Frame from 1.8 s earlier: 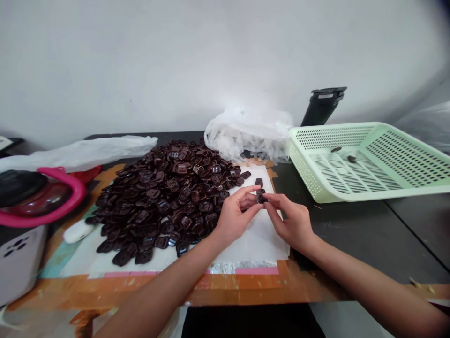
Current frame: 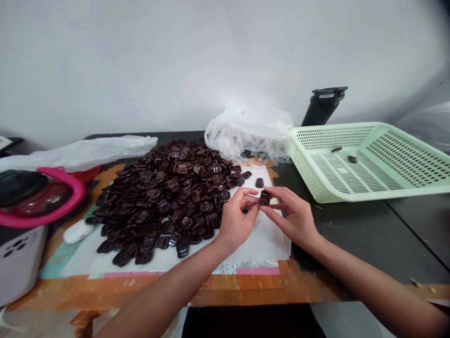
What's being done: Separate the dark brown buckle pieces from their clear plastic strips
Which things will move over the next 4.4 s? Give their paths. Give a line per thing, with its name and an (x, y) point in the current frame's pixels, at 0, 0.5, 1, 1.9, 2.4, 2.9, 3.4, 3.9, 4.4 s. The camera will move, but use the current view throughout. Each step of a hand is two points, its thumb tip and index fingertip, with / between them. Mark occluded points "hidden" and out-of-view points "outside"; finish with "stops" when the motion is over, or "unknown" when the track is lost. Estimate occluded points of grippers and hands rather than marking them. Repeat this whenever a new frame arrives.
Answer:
dark brown buckle: (264, 198) (266, 197) (265, 196) (265, 196) (265, 195) (266, 199) (264, 202) (264, 211) (265, 203)
clear plastic strip: (256, 201) hidden hidden hidden hidden (261, 200) (259, 203) (271, 205) (270, 196)
left hand: (260, 205)/(258, 196) (262, 205)/(261, 208) (260, 205)/(261, 207) (263, 205)/(264, 207) (261, 205)/(263, 203) (267, 204)/(259, 202) (269, 207)/(266, 200) (268, 212)/(269, 210) (265, 206)/(266, 201)
right hand: (266, 208)/(263, 190) (267, 207)/(265, 191) (267, 208)/(266, 188) (269, 208)/(264, 202) (271, 206)/(268, 201) (271, 206)/(270, 205) (269, 210)/(267, 209) (280, 199)/(280, 198) (275, 197)/(268, 191)

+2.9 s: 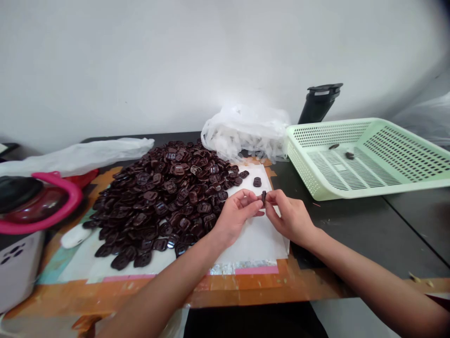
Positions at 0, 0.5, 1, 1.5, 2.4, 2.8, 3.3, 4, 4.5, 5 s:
dark brown buckle: (264, 198) (261, 201) (261, 210) (262, 202) (261, 200) (261, 199) (261, 200) (263, 206) (265, 209) (383, 141)
dark brown buckle: hidden hidden hidden hidden hidden hidden (243, 207) (244, 209) (257, 231) (222, 238)
clear plastic strip: (259, 199) (256, 202) (268, 204) (268, 195) (265, 205) (265, 203) (265, 202) (258, 205) (258, 206) hidden
left hand: (264, 203)/(257, 202) (266, 206)/(263, 199) (265, 211)/(267, 209) (263, 206)/(264, 200) (265, 210)/(266, 197) (264, 208)/(263, 196) (263, 208)/(262, 202) (259, 202)/(258, 208) (259, 197)/(257, 214) (267, 218)/(265, 217)
right hand: (268, 205)/(267, 204) (266, 210)/(264, 208) (277, 198)/(277, 197) (272, 196)/(265, 190) (266, 203)/(269, 206) (268, 202)/(268, 205) (267, 202)/(267, 203) (260, 215)/(260, 204) (262, 215)/(259, 207) (309, 175)/(299, 159)

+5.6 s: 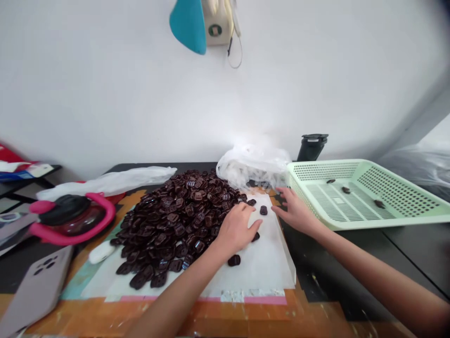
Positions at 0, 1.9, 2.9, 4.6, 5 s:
white plastic bag: (253, 159) (266, 182) (265, 185) hidden (270, 166)
heap of clear plastic strips: (252, 175) (268, 197) (266, 204) (270, 209) (273, 205)
left hand: (261, 221)/(258, 212) (235, 180)/(240, 184) (269, 238)/(267, 236) unknown
right hand: (273, 203)/(274, 188) (272, 207)/(262, 198) (273, 153)/(272, 152) (278, 235)/(268, 212) (285, 236)/(276, 220)

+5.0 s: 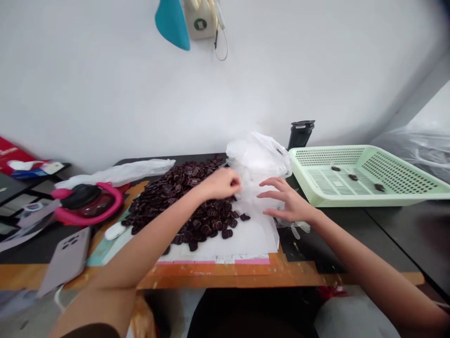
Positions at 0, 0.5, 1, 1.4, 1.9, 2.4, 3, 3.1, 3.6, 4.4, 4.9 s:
dark brown buckle: (245, 217) (247, 217) (238, 212) (233, 190) (230, 191) (237, 196) (238, 196) (238, 196) (238, 196) (241, 198) (244, 200)
left hand: (240, 185)/(239, 187) (246, 220)/(247, 219) (239, 215)/(241, 211) (239, 194)/(237, 187) (230, 189)/(231, 185) (236, 194)/(238, 191) (237, 194)/(238, 193) (238, 195)/(238, 192) (239, 201)/(240, 193) (243, 204)/(244, 194) (244, 205)/(247, 197)
right hand: (266, 210)/(259, 198) (251, 189)/(251, 191) (254, 204)/(255, 206) (257, 204)/(253, 210) (232, 222)/(234, 226) (253, 194)/(255, 191) (251, 202)/(247, 197) (252, 201)/(248, 196) (255, 196)/(252, 196) (250, 200)/(251, 206) (250, 200)/(252, 207)

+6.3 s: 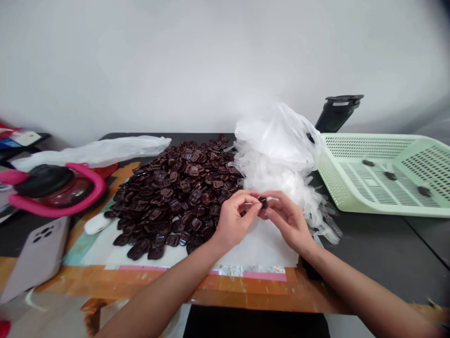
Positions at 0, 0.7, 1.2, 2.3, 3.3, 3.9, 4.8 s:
dark brown buckle: (262, 202) (262, 204) (262, 205) (264, 200) (268, 203) (264, 209) (367, 187)
left hand: (262, 206)/(263, 208) (264, 205)/(257, 203) (264, 204)/(259, 203) (266, 210)/(264, 205) (265, 209)/(264, 210) (255, 197)/(255, 203) (246, 214)/(248, 214)
right hand: (267, 209)/(263, 198) (268, 209)/(265, 209) (275, 198)/(272, 199) (269, 203)/(269, 209) (269, 206)/(269, 199) (263, 214)/(263, 211) (280, 199)/(276, 196)

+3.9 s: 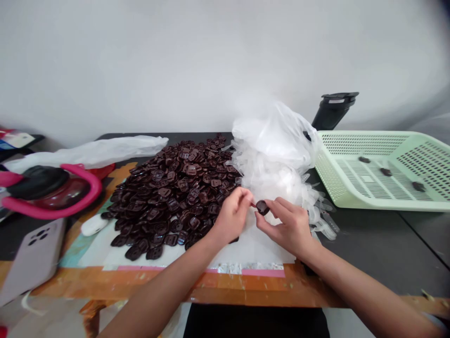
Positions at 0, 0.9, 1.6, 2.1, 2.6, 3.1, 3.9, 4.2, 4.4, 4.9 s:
dark brown buckle: (262, 207) (363, 182) stops
dark brown buckle: hidden hidden (249, 189) (257, 198) (264, 206) (250, 193) (251, 191) (251, 201) stops
clear plastic strip: hidden hidden (282, 195) (283, 196) (282, 197) (286, 191) (280, 205) (274, 196) (279, 204) (266, 206)
left hand: (252, 194)/(253, 201) (244, 212)/(247, 212) (251, 194)/(253, 183) (257, 196)/(260, 190) (266, 205)/(272, 200) (254, 192)/(255, 188) (250, 191)/(251, 183) (253, 194)/(256, 191) (255, 193)/(254, 193) (258, 197)/(260, 195)
right hand: (261, 211)/(261, 208) (278, 196)/(274, 194) (290, 189)/(287, 189) (284, 193)/(284, 196) (288, 190)/(287, 190) (292, 188)/(290, 189) (291, 190)/(273, 190) (278, 202)/(272, 190) (282, 195)/(268, 191) (271, 206)/(271, 212)

